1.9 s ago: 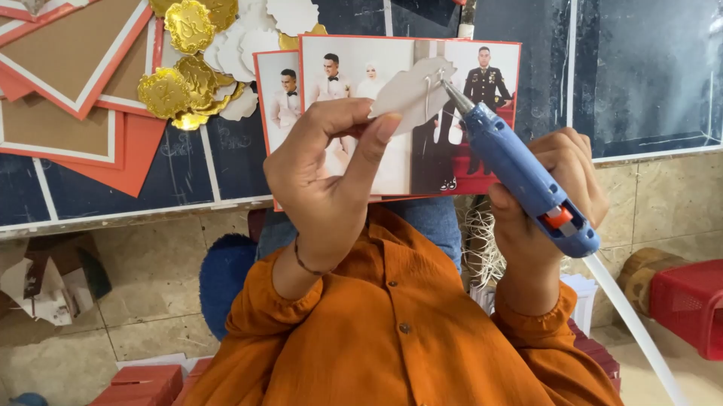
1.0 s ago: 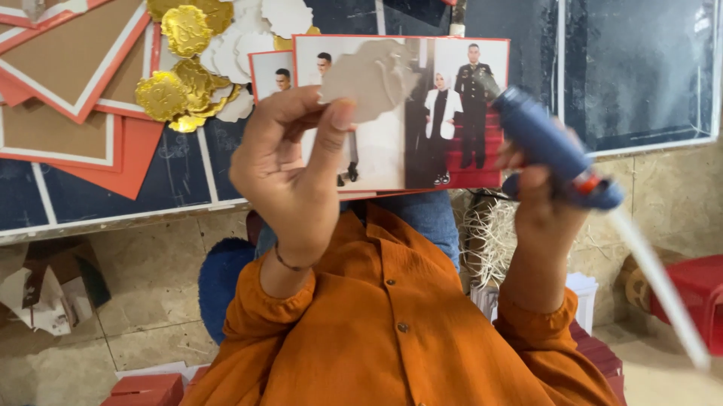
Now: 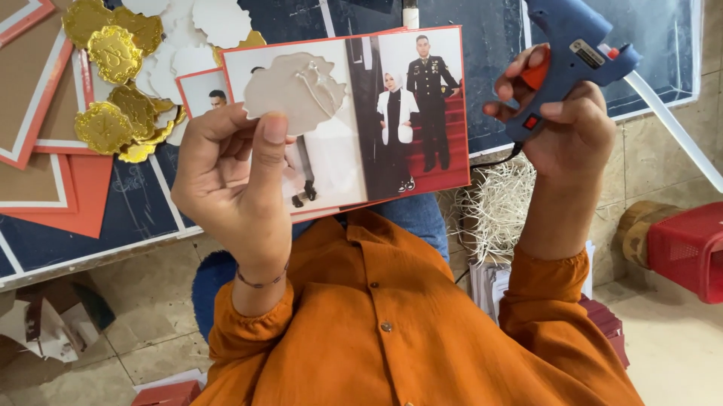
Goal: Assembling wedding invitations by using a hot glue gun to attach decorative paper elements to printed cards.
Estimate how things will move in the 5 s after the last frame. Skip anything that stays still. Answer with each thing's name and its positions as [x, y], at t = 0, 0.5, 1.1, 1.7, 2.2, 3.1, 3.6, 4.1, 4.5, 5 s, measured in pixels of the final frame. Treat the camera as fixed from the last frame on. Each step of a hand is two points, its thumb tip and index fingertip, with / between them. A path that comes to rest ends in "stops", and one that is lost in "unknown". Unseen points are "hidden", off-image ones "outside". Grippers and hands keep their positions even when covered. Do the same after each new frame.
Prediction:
blue hot glue gun: [574, 47] [541, 8] [520, 29] stops
gold foil paper seal: [296, 92] [313, 120] [329, 144] [372, 117] [348, 120] [343, 118] [340, 115] [342, 116] [345, 121] [390, 69]
left hand: [274, 121]/[254, 119] [292, 138]/[289, 124] [349, 167]/[345, 168] [316, 143]/[308, 134] [327, 131]/[318, 141] [326, 126]/[316, 142] [327, 124]/[316, 142] [330, 127]/[314, 147] [407, 94]/[314, 7] [449, 125]/outside
right hand: [547, 111]/[534, 66] [522, 44]/[550, 24] [385, 215]/[396, 157] [417, 104]/[421, 105] [387, 120]/[396, 91] [374, 122]/[385, 111] [376, 117]/[366, 100] [377, 116]/[362, 104] [438, 102]/[432, 63] [448, 121]/[469, 105]

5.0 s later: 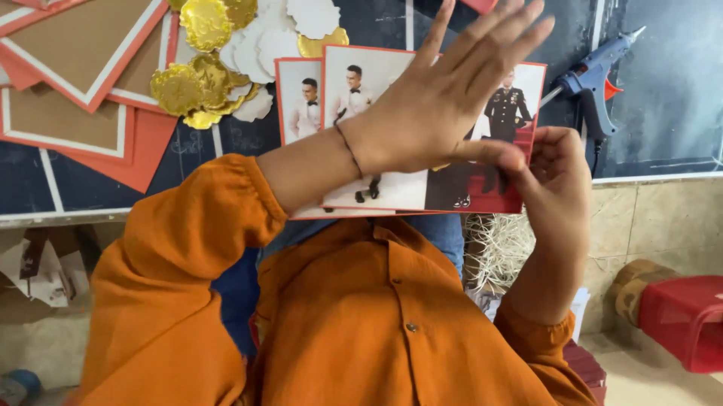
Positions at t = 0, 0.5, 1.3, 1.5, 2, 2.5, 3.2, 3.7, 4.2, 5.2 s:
blue hot glue gun: [594, 77] [594, 77] [594, 77] [594, 77] [594, 77] [594, 77] [594, 77] [594, 77] [639, 91] [666, 131]
gold foil paper seal: [483, 99] [516, 67] hidden hidden hidden hidden hidden hidden hidden hidden
gold foil paper seal: hidden hidden [316, 91] [375, 112] [271, 123] [273, 136] [445, 162] [420, 148] [529, 205] [602, 260]
gold foil paper seal: hidden hidden hidden hidden [352, 152] [546, 49] [511, 83] stops
red-bordered wedding photo card: [430, 131] [525, 59] outside outside hidden hidden hidden hidden hidden hidden
left hand: [527, 161]/[542, 25] [189, 28]/[177, 29] [294, 93]/[265, 76] [345, 113]/[332, 110] [233, 124]/[223, 129] [240, 136]/[229, 137] [422, 160]/[396, 143] [402, 159]/[394, 162] [506, 207]/[511, 199] [576, 258]/[579, 248]
right hand: [509, 155]/[532, 144] [628, 67]/[621, 51] [472, 107]/[460, 103] [408, 117]/[407, 110] [370, 147]/[362, 143] [554, 63]/[576, 42] [459, 165]/[470, 181] [584, 109]/[596, 89] [621, 113]/[642, 99] [619, 145]/[649, 133]

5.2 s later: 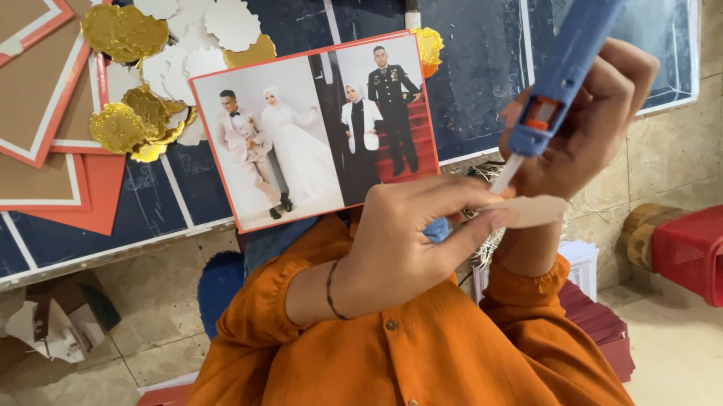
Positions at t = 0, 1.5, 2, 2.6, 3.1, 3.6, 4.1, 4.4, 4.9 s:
blue hot glue gun: [568, 68] [459, 180] [463, 176] [451, 169] [454, 164] [531, 28] [484, 39] stops
gold foil paper seal: [526, 211] [331, 120] [318, 116] [321, 123] [314, 108] [315, 100] [333, 108] [339, 101] [332, 134]
left hand: [501, 215]/[504, 204] [314, 138]/[314, 144] [299, 135]/[302, 136] [302, 138]/[303, 139] [292, 126]/[296, 127] [294, 120]/[300, 122] [321, 133]/[312, 142] [296, 137]/[288, 128] [302, 144]/[293, 158]
right hand: [522, 92]/[552, 73] [430, 203]/[461, 174] [434, 202]/[460, 179] [426, 197]/[461, 169] [432, 186]/[465, 166] [530, 71]/[551, 41] [341, 140]/[354, 122] [360, 109]/[371, 120] [358, 131]/[361, 108]

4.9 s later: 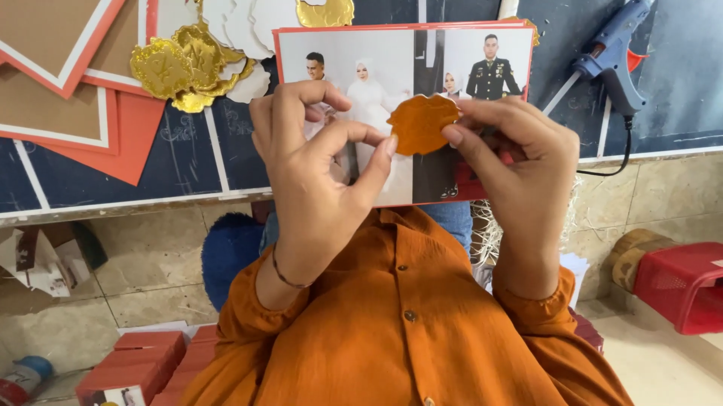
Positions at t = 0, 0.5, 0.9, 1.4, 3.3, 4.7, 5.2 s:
gold foil paper seal: [424, 124] [416, 125] [413, 125] [412, 123] [502, 84] hidden hidden
gold foil paper seal: [529, 28] [529, 28] [529, 28] [529, 28] hidden [561, 74] [479, 131]
red-bordered wedding photo card: [407, 117] [407, 117] [407, 117] [407, 117] [494, 84] hidden hidden
left hand: [394, 131]/[381, 144] [390, 132]/[375, 146] [387, 127]/[372, 147] [386, 128]/[372, 150] outside [496, 152]/[501, 112] [477, 149]/[470, 140]
right hand: [447, 124]/[458, 99] [437, 126]/[462, 113] [435, 123]/[446, 117] [435, 118]/[425, 103] [608, 90]/[591, 89] [575, 87]/[584, 112] [566, 107]/[561, 103]

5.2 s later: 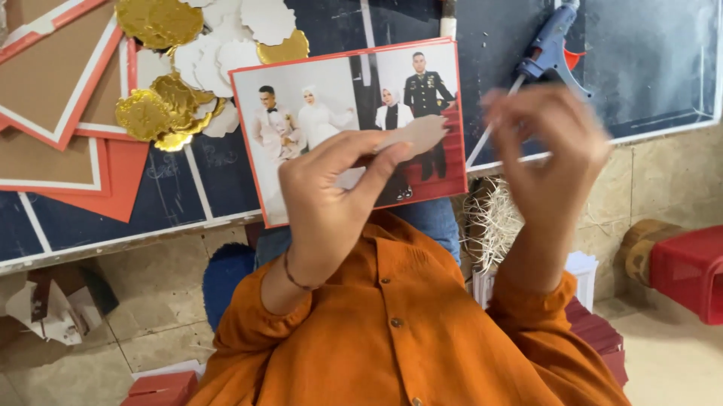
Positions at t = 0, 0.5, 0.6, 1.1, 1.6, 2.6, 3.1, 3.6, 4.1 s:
blue hot glue gun: [550, 47] [555, 47] [567, 50] [588, 87] [572, 96] [475, 195] [472, 189] [465, 196] [478, 179]
gold foil paper seal: [413, 136] [491, 198] [511, 211] [536, 211] [535, 231] [368, 142] [366, 143] [345, 133] [354, 138]
left hand: [406, 152]/[402, 145] [482, 202]/[479, 195] [503, 212]/[499, 205] [521, 216]/[524, 205] [523, 233]/[513, 225] [357, 158]/[362, 154] [354, 159]/[360, 150] [333, 149]/[338, 145] [340, 154]/[346, 147]
right hand: [495, 107]/[491, 104] [551, 79]/[568, 53] [555, 82]/[573, 60] [535, 117]/[577, 92] [526, 130]/[554, 108] [446, 210]/[473, 182] [442, 206]/[476, 184] [436, 211]/[473, 193] [448, 198]/[482, 177]

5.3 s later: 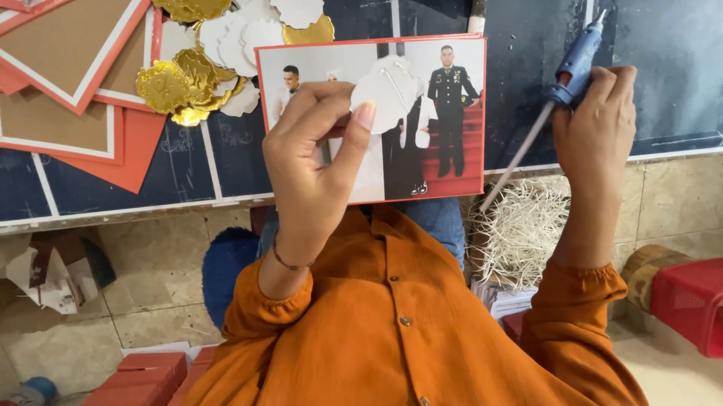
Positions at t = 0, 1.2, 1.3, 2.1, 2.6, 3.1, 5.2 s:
blue hot glue gun: [578, 65] [542, 66] stops
gold foil paper seal: [384, 94] [391, 117] [387, 119] [382, 127] [380, 128] [378, 126] hidden
left hand: [366, 110]/[369, 111] [354, 121]/[349, 124] [353, 121]/[346, 129] [356, 124]/[345, 139] [358, 124]/[344, 140] [359, 127]/[339, 146] outside
right hand: [568, 105]/[591, 81] [417, 118]/[426, 127] [411, 119]/[418, 126] [397, 125]/[410, 128] [395, 125]/[407, 131] [393, 125]/[427, 115] outside

